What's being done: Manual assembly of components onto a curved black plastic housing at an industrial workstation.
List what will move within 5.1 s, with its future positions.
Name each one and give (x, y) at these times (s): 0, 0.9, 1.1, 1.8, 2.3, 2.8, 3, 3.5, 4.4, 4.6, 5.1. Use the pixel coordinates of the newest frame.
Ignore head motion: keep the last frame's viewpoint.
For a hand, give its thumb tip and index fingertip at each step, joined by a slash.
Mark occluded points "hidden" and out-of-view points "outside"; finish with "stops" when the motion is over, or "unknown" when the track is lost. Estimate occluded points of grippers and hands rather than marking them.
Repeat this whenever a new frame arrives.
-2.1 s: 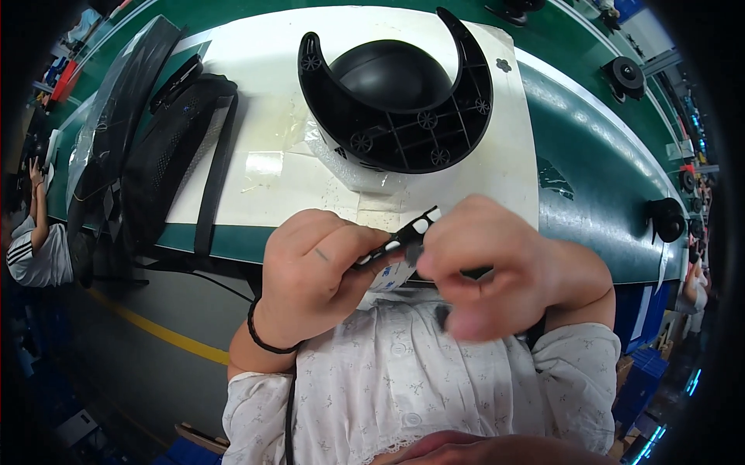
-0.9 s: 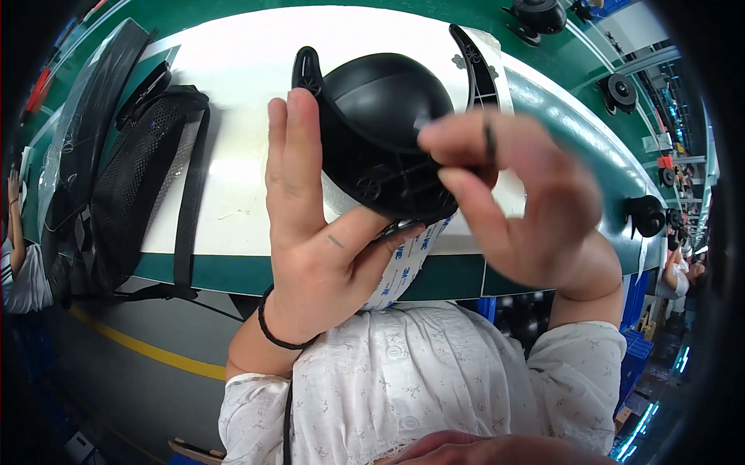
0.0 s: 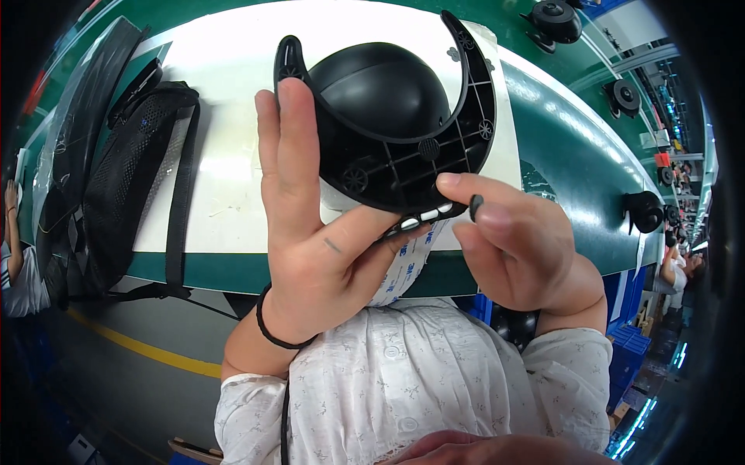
black round housing with crescent base: (387, 123) (387, 121) (385, 122) (385, 122) (393, 134) (390, 135) (367, 135) (311, 132) (265, 131) (285, 127) (366, 82)
3M sheet of black adhesive pads: (410, 246) (412, 245) (410, 250) (398, 288) (396, 289) (381, 295) (384, 272) (407, 257) (400, 265) stops
left hand: (399, 224)/(398, 203) (397, 220)/(395, 201) (394, 244)/(376, 224) (381, 283)/(363, 272) (379, 277)/(351, 287) (368, 281)/(347, 295) (376, 278)/(342, 282) (388, 264)/(357, 253) (391, 263)/(367, 242) unknown
right hand: (462, 224)/(475, 196) (476, 191)/(488, 123) (469, 253)/(508, 148) (442, 276)/(446, 266) (425, 316)/(432, 345) (419, 404)/(394, 353) (437, 349)/(430, 320) (394, 165)/outside (336, 69)/outside (351, 101)/outside (492, 45)/(478, 35)

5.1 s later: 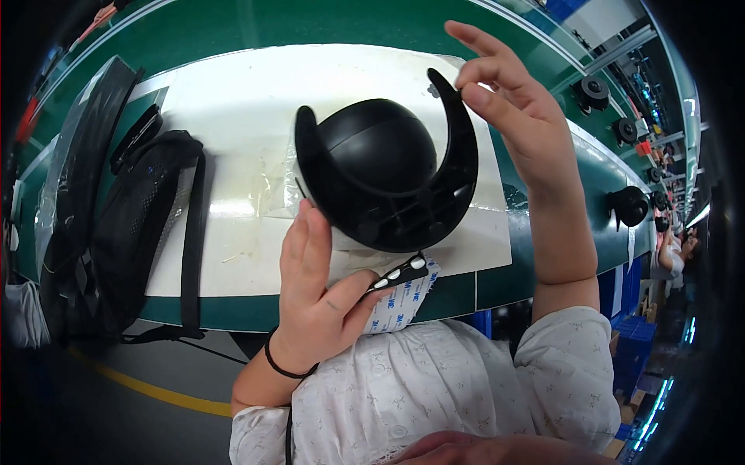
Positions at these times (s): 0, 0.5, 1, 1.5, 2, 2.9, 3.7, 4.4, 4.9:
black round housing with crescent base: (384, 169) (434, 153) (444, 97) (534, 44) (576, 85) stops
black round housing with crescent base: (630, 206) (630, 206) (630, 206) (630, 206) (629, 208) (613, 155) (386, 188) (384, 174) (384, 174)
3M sheet of black adhesive pads: (400, 293) (398, 293) (392, 297) (382, 300) (376, 302) (372, 303) (380, 302) (416, 320) (417, 318)
left hand: (381, 293)/(363, 279) (376, 289)/(361, 278) (367, 295)/(357, 284) (357, 296)/(328, 284) (347, 292)/(340, 264) (358, 295)/(326, 281) (363, 309)/(343, 286) (402, 307)/(391, 296) (404, 313)/(383, 306)
right hand: (471, 93)/(458, 83) (462, 111)/(457, 94) (471, 37)/(446, 47) (468, 60)/(469, 52) (601, 207)/(608, 211) (582, 163)/(587, 156) (460, 144)/(437, 140) (442, 297)/(441, 287) (434, 294)/(436, 243)

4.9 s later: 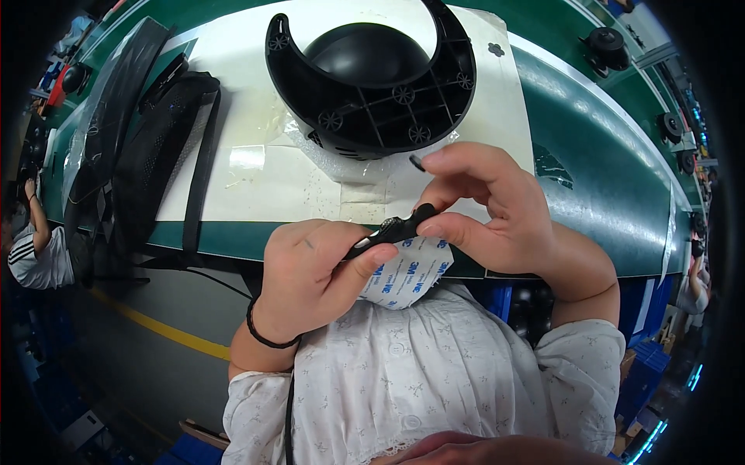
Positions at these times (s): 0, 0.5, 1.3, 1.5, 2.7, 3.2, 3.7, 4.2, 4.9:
3M sheet of black adhesive pads: (404, 258) (395, 260) (405, 219) (409, 217) (416, 214) (413, 212) (401, 215) (411, 246) (396, 265)
left hand: (393, 252)/(371, 241) (385, 249)/(362, 254) (380, 206)/(358, 194) (392, 191)/(373, 175) (390, 179)/(388, 157) (390, 174)/(383, 158) (380, 199)/(353, 187) (384, 248)/(367, 225) (399, 251)/(376, 238)
right hand: (430, 235)/(427, 165) (430, 259)/(434, 247) (440, 90)/outside (432, 104)/(396, 3) (496, 133)/(494, 101) (476, 89)/(473, 85) (454, 191)/(465, 140) (414, 233)/(413, 202) (420, 244)/(415, 236)

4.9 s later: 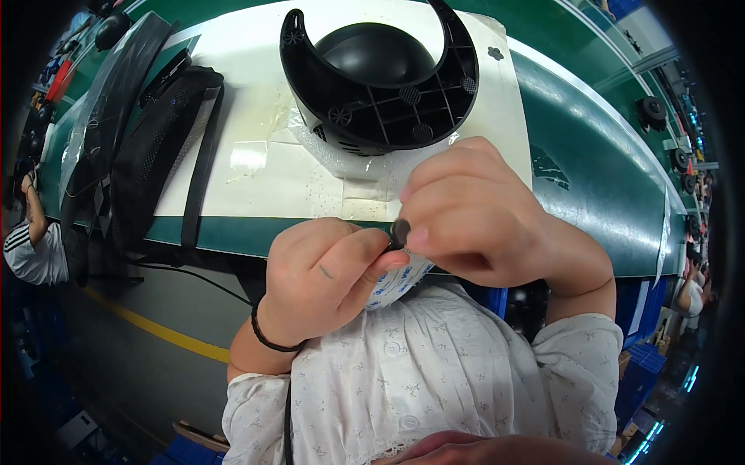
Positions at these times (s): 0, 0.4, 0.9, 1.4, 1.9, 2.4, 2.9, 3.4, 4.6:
black round housing with crescent base: (380, 86) (380, 86) (380, 86) (380, 86) (380, 86) (380, 86) (344, 85) (370, 99) (385, 99)
3M sheet of black adhesive pads: (398, 270) (397, 279) (403, 265) (413, 258) (392, 292) (384, 246) (394, 226) (393, 221) (389, 229)
left hand: (401, 255)/(379, 243) (403, 261)/(380, 242) (404, 260)/(387, 227) (404, 244)/(385, 235) (397, 259)/(382, 250) (375, 236)/(355, 223) (385, 203)/(360, 193) (386, 204)/(366, 196) (370, 201)/(352, 193)
right hand: (422, 249)/(419, 245) (424, 243)/(439, 233) (429, 259)/(480, 163) (428, 240)/(478, 151) (437, 365)/(405, 286) (400, 175)/outside (379, 127)/outside (360, 35)/outside (474, 28)/(468, 28)

